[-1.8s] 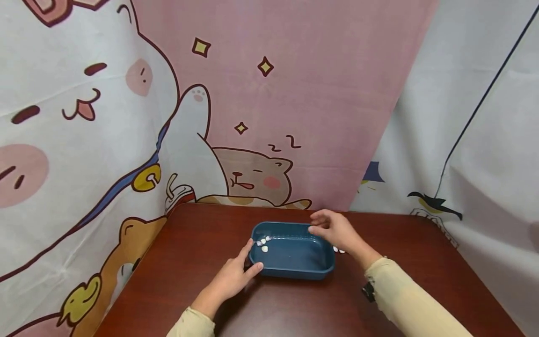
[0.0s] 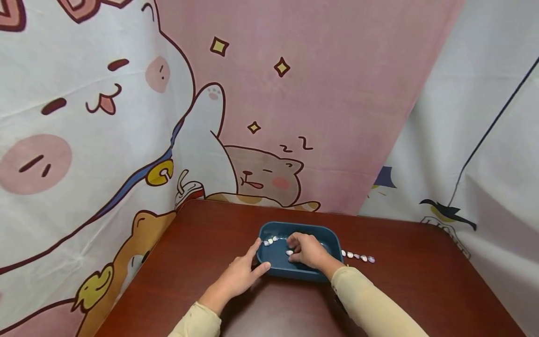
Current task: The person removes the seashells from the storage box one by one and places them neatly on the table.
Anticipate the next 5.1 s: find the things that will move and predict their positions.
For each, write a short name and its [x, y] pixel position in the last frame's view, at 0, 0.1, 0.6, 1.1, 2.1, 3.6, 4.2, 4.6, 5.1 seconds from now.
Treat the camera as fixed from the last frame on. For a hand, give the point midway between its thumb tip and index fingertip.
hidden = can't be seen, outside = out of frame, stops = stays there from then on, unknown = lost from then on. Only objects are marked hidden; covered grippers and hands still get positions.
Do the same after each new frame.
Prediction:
small white seashell: [290, 253] [290, 252] [289, 253] [381, 251] [378, 259] stops
small white seashell: [275, 239] [275, 239] [275, 239] [275, 239] [275, 239] [273, 244] [337, 229] [390, 260] [387, 260]
right hand: [294, 251] [292, 251] [294, 250] [388, 249] [350, 233] [277, 243] [343, 228] [399, 257] [394, 258]

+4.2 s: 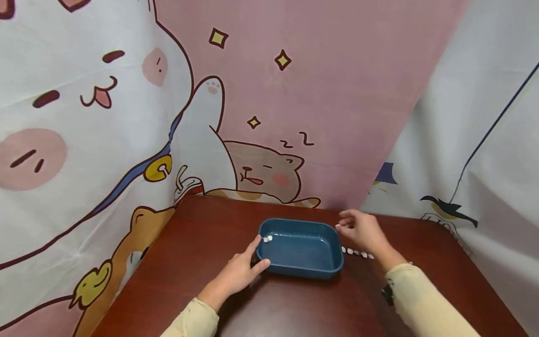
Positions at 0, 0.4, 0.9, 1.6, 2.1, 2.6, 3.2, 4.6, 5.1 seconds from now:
small white seashell: [338, 227] [391, 257] stops
small white and purple seashell: [265, 240] [265, 240] [265, 240] [265, 240] [272, 239] [279, 238] [367, 239] hidden [397, 258]
right hand: [344, 226] [400, 254] [395, 255] [301, 236] [271, 241] [283, 238] [374, 238] [320, 232] [274, 240]

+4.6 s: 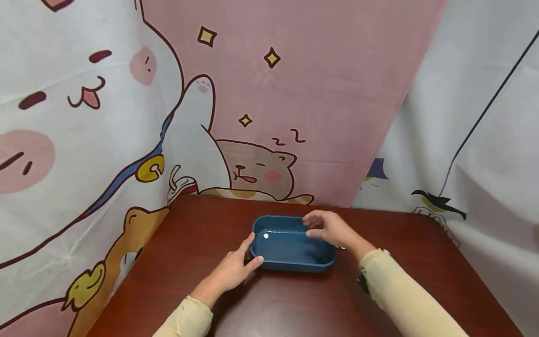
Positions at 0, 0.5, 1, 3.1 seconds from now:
right hand: [313, 229] [268, 237] [276, 244] unknown

